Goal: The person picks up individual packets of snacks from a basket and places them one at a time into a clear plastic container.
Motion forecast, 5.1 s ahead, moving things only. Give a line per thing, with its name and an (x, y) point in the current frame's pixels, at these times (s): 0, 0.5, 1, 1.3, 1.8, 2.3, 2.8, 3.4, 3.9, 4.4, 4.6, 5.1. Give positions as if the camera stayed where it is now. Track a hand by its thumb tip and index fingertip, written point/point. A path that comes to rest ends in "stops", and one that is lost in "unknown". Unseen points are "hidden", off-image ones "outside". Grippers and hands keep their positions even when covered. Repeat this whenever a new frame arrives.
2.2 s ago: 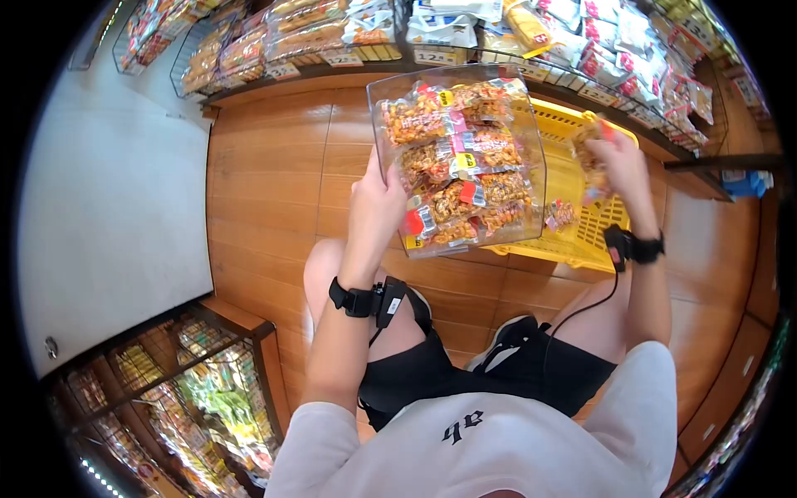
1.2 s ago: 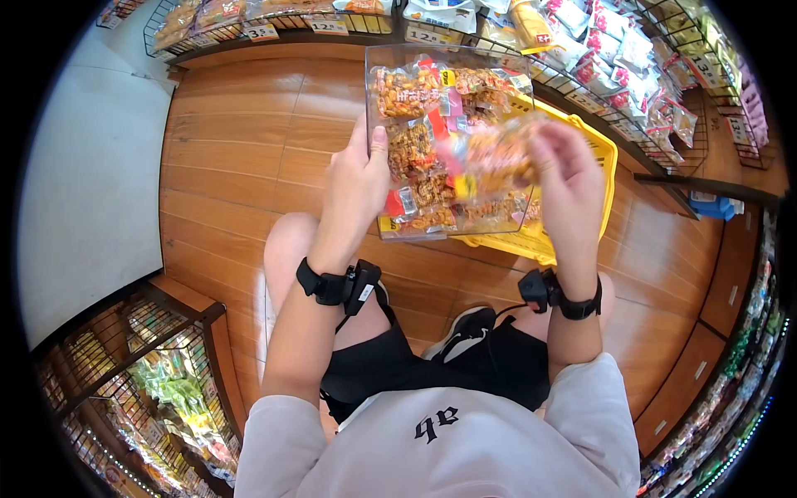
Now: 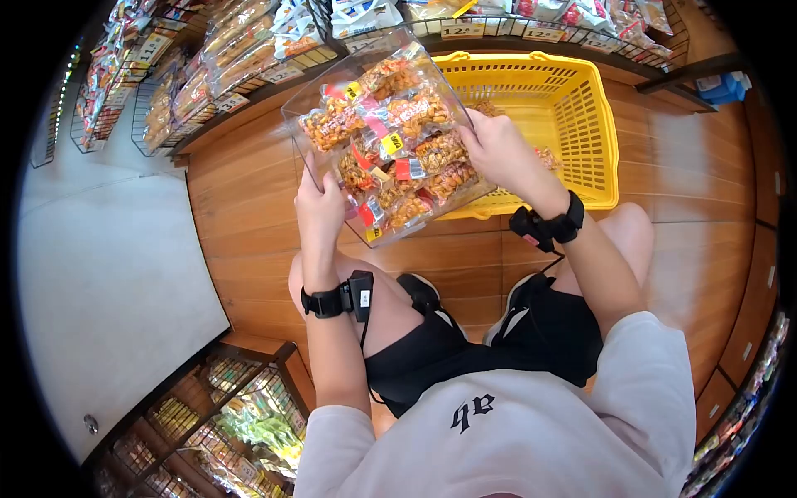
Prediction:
clear plastic container: (389, 137) (382, 139) (401, 101) (326, 132) (387, 146) (396, 144) (388, 148) (386, 158) (391, 147) (396, 147) (402, 154) (404, 153)
orange snack packet: (544, 159) (544, 159) (544, 159) (544, 159) (544, 159) (522, 172) (525, 146) (379, 85) (369, 144) hidden hidden hidden
left hand: (325, 173)/(310, 150) (264, 144)/(269, 126) (261, 115)/(260, 83) (227, 183)/(220, 156) (320, 177)/(308, 153) (337, 181)/(317, 143) (338, 200)/(318, 164) (337, 200)/(319, 165) (342, 199)/(321, 166) (344, 197)/(322, 165) (344, 197)/(323, 162) (349, 198)/(328, 166)
right hand: (453, 132)/(464, 122) (487, 53)/(502, 76) (511, 45)/(516, 48) (592, 66)/(577, 54) (595, 118)/(606, 101) (509, 173)/(521, 181) (530, 154)/(534, 158) (421, 124)/(424, 120) (379, 211)/(344, 182) (465, 133)/(460, 89) (509, 110)/(519, 107) (480, 133)/(494, 115)

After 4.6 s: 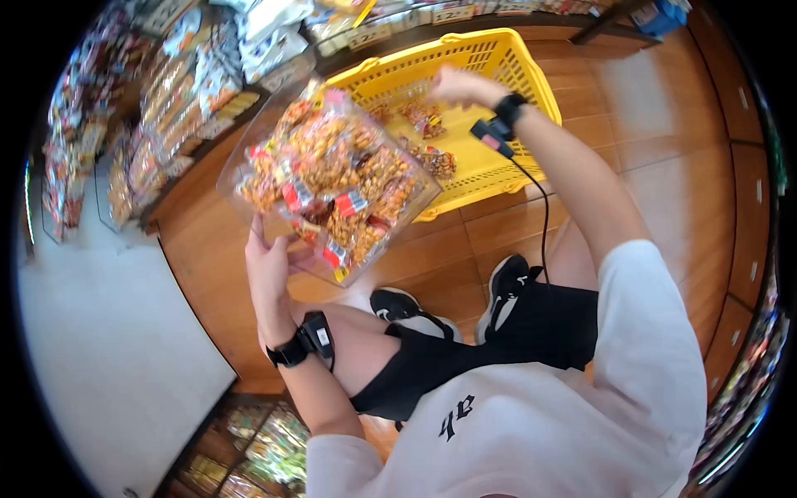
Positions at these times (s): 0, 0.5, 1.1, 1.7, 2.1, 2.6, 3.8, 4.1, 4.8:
clear plastic container: (330, 181) (333, 178) (319, 179) (313, 181) (315, 177) (327, 178) (314, 178) stops
orange snack packet: (423, 120) (419, 116) (402, 25) (272, 180) (280, 189) hidden hidden hidden hidden
brown nut snack packet: (436, 162) (436, 162) hidden hidden hidden (442, 163) (320, 195) (288, 204) hidden
left hand: (284, 239)/(260, 210) (288, 239)/(265, 212) (278, 230)/(259, 210) (281, 237)/(263, 217) (280, 236)/(269, 213) (285, 235)/(272, 215) (284, 236)/(273, 215) (284, 236)/(273, 213) (288, 233)/(279, 214)
right hand: (429, 103)/(441, 97) (416, 132)/(427, 110) (392, 44)/(421, 30) (268, 245)/(253, 177) (289, 278)/(260, 219) (438, 157)/(444, 122) (365, 206)/(380, 169) (371, 174)/(364, 124) (395, 186)/(386, 128)

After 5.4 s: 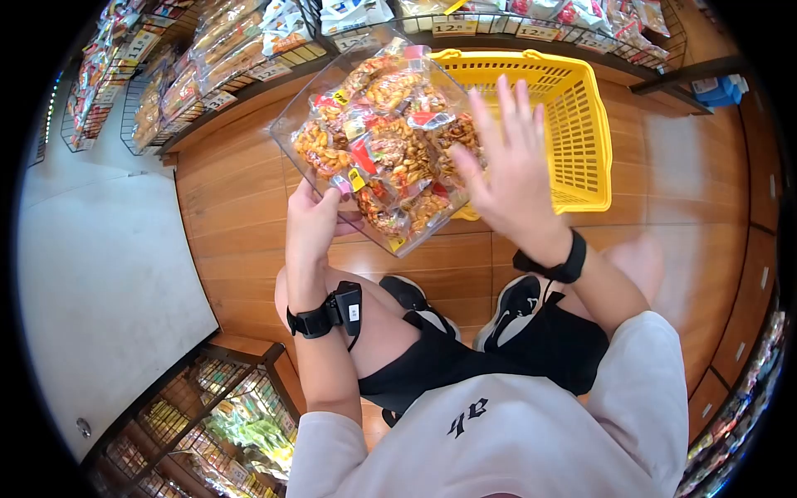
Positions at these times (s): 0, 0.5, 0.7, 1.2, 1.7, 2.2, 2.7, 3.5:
clear plastic container: (376, 142) (394, 154) (396, 152) (406, 139) (405, 133) (402, 126) (413, 135) (444, 140)
yellow shopping basket: (513, 132) (513, 132) (513, 132) (513, 132) (513, 132) (513, 132) (480, 111) (475, 135)
bunch of orange snack packets: hidden (460, 135) (443, 128) (473, 124) (573, 61) (421, 101) hidden hidden
left hand: (338, 186)/(325, 166) (335, 184)/(330, 171) (336, 184)/(329, 170) (345, 181)/(331, 160) (347, 173)/(334, 147) (345, 163)/(340, 134) (362, 170)/(347, 142) (397, 179)/(368, 156)
right hand: (458, 151)/(479, 95) (462, 141)/(467, 128) (439, 146)/(443, 131) (482, 158)/(470, 123) (571, 93)/(567, 29) (448, 179)/(397, 157) (563, 60)/(598, 38) (514, 139)/(502, 135)

